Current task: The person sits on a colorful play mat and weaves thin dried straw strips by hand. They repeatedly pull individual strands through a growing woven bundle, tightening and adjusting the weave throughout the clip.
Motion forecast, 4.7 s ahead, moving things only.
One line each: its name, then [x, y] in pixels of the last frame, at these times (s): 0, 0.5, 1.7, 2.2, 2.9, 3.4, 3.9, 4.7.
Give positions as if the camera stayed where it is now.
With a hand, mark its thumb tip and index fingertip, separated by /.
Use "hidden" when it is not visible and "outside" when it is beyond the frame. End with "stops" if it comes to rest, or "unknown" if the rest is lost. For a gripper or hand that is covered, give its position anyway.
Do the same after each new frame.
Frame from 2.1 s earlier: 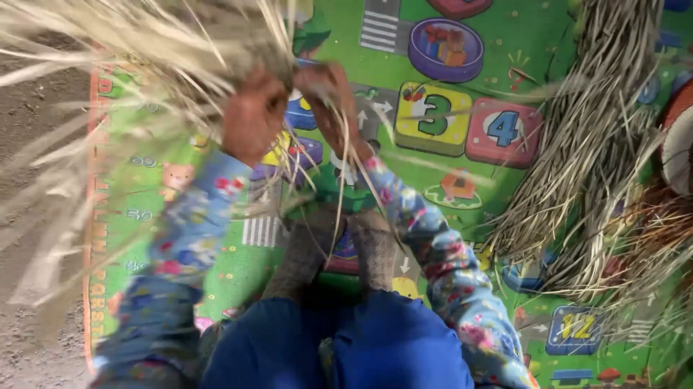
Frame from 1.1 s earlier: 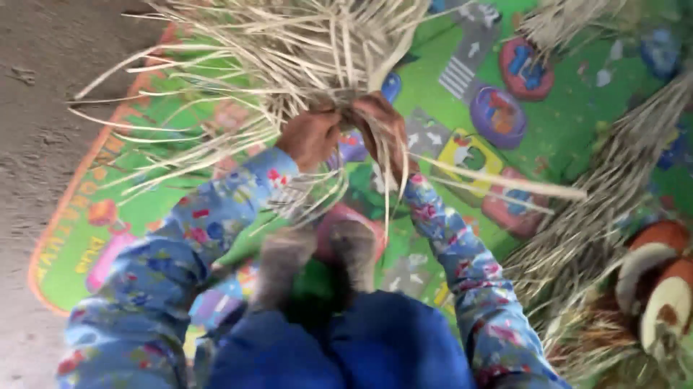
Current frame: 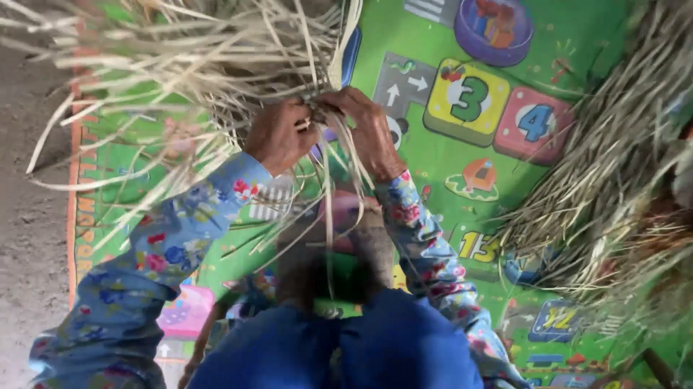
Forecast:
partly woven straw piece with loose strands: [265, 63] [266, 70] [261, 77] [262, 78] [261, 84] [269, 84] [268, 82] [264, 78]
left hand: [316, 124]/[306, 132] [294, 117]/[291, 129] [311, 112]/[309, 125] [310, 119]/[309, 124] [316, 121]/[316, 119] [313, 119]/[317, 121] [321, 109]/[318, 111] [324, 113]/[302, 120]
right hand: [323, 113]/[315, 98] [320, 133]/[311, 128] [316, 132]/[317, 118] [318, 123]/[324, 120] [322, 118]/[309, 93] [330, 129]/[319, 110] [363, 210]/[347, 180] [363, 111]/[374, 83]

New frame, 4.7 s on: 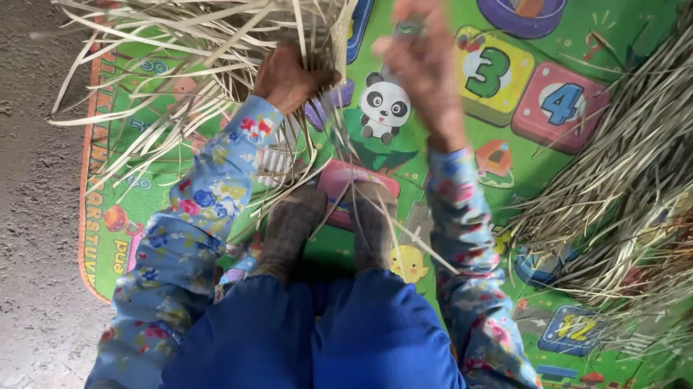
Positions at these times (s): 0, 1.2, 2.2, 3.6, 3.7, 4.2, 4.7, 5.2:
partly woven straw piece with loose strands: [281, 30] [286, 31] [287, 26] [279, 48] [282, 47] [276, 47] [279, 41] [281, 37]
left hand: [341, 72]/[317, 80] [327, 72]/[319, 68] [318, 51]/[299, 65] [289, 90]/[284, 104] [292, 92]/[290, 103] [295, 89]/[299, 100] [307, 89]/[301, 99] [304, 84]/[289, 71]
right hand: [393, 57]/[409, 24] [339, 80]/[334, 55] [329, 50]/[322, 48] [351, 92]/[357, 72] [336, 103]/[355, 75] [408, 86]/[401, 62] [313, 92]/[313, 79] [316, 91]/[313, 82]

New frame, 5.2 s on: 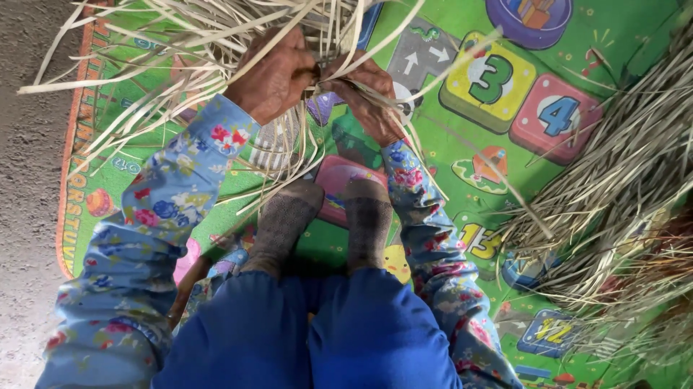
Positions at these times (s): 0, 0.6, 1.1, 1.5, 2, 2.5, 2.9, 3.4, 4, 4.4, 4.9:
partly woven straw piece with loose strands: [295, 24] [294, 32] [288, 37] [295, 34] [289, 35] stops
left hand: [313, 75]/[299, 60] [318, 81]/[318, 84] [320, 84]/[319, 99] [321, 87]/[321, 95] [322, 84]/[314, 95] [320, 79]/[308, 97] [323, 87]/[320, 99] [329, 80]/[320, 86] [328, 79]/[317, 88] [325, 74]/[327, 66] [326, 86]/[313, 82]
right hand: [327, 84]/[325, 74] [357, 89]/[347, 74] [321, 105]/[323, 90] [353, 98]/[358, 97] [336, 96]/[333, 79] [331, 105]/[332, 96] [360, 104]/[347, 76] [329, 107]/[338, 87] [340, 98]/[350, 86] [339, 76]/[338, 73] [341, 82]/[337, 72]

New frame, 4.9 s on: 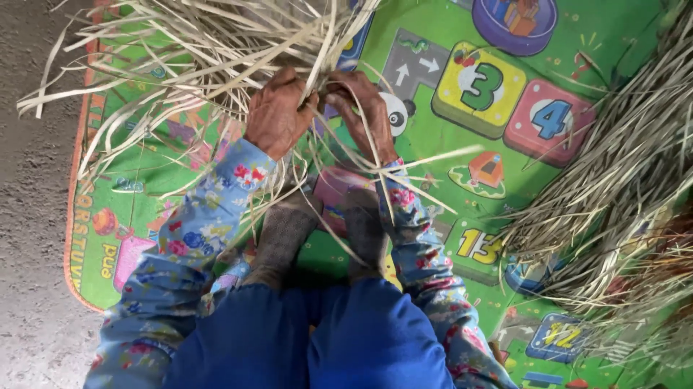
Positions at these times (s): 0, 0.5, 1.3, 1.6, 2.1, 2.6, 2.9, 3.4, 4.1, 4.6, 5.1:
left hand: [317, 96]/[304, 93] [326, 99]/[313, 96] [319, 90]/[297, 81] [318, 102]/[291, 47] [318, 97]/[287, 65] [314, 101]/[297, 95] [315, 100]/[306, 81] [316, 101]/[297, 99] [299, 93]/[293, 69] [316, 91]/[289, 77] [320, 71]/[303, 89]
right hand: [329, 93]/[326, 83] [321, 93]/[326, 69] [346, 92]/[340, 84] [339, 107]/[330, 80] [328, 95]/[321, 84] [333, 97]/[321, 82] [335, 103]/[321, 82] [333, 104]/[322, 83] [324, 93]/[309, 93] [342, 94]/[327, 87] [345, 86]/[334, 90]

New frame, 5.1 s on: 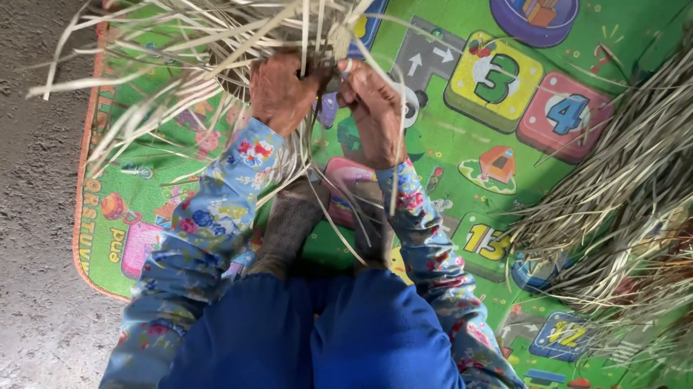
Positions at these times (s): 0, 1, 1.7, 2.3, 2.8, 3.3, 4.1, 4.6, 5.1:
left hand: [330, 63]/[312, 81] [329, 68]/[313, 78] [267, 81]/[276, 79] [328, 54]/[313, 77] [296, 93]/[281, 85] [304, 81]/[269, 93] [294, 88]/[297, 105] [300, 94]/[290, 105] [308, 94]/[307, 102]
right hand: [356, 78]/[344, 82] [352, 75]/[329, 67] [304, 112]/[285, 95] [300, 128]/[294, 102] [323, 83]/[324, 80] [325, 84]/[323, 79] [308, 105]/[304, 85] [309, 94]/[307, 77] [323, 96]/[319, 93]

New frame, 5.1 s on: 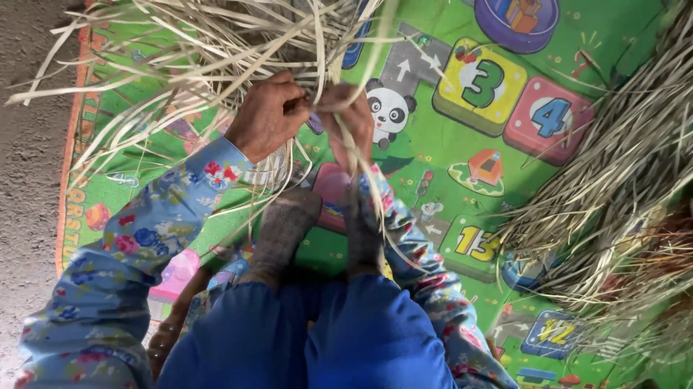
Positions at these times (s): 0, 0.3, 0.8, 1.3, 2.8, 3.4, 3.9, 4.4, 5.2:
partly woven straw piece with loose strands: [276, 45] [275, 44] [282, 48] [284, 51] [283, 51] [284, 51] [284, 49] [286, 52] [283, 60]
left hand: [304, 103]/[302, 111] [302, 100]/[303, 112] [308, 96]/[297, 117] [327, 106]/[319, 114] [330, 97]/[322, 98] [325, 101]/[326, 70] [330, 101]/[325, 97] [329, 106]/[329, 93] [332, 99]/[322, 99]
right hand: [318, 106]/[315, 103] [312, 114]/[309, 102] [314, 118]/[312, 108] [329, 99]/[340, 79] [331, 109]/[333, 100] [336, 108]/[334, 101] [337, 108]/[342, 99] [345, 94]/[340, 83] [449, 144]/[430, 88]

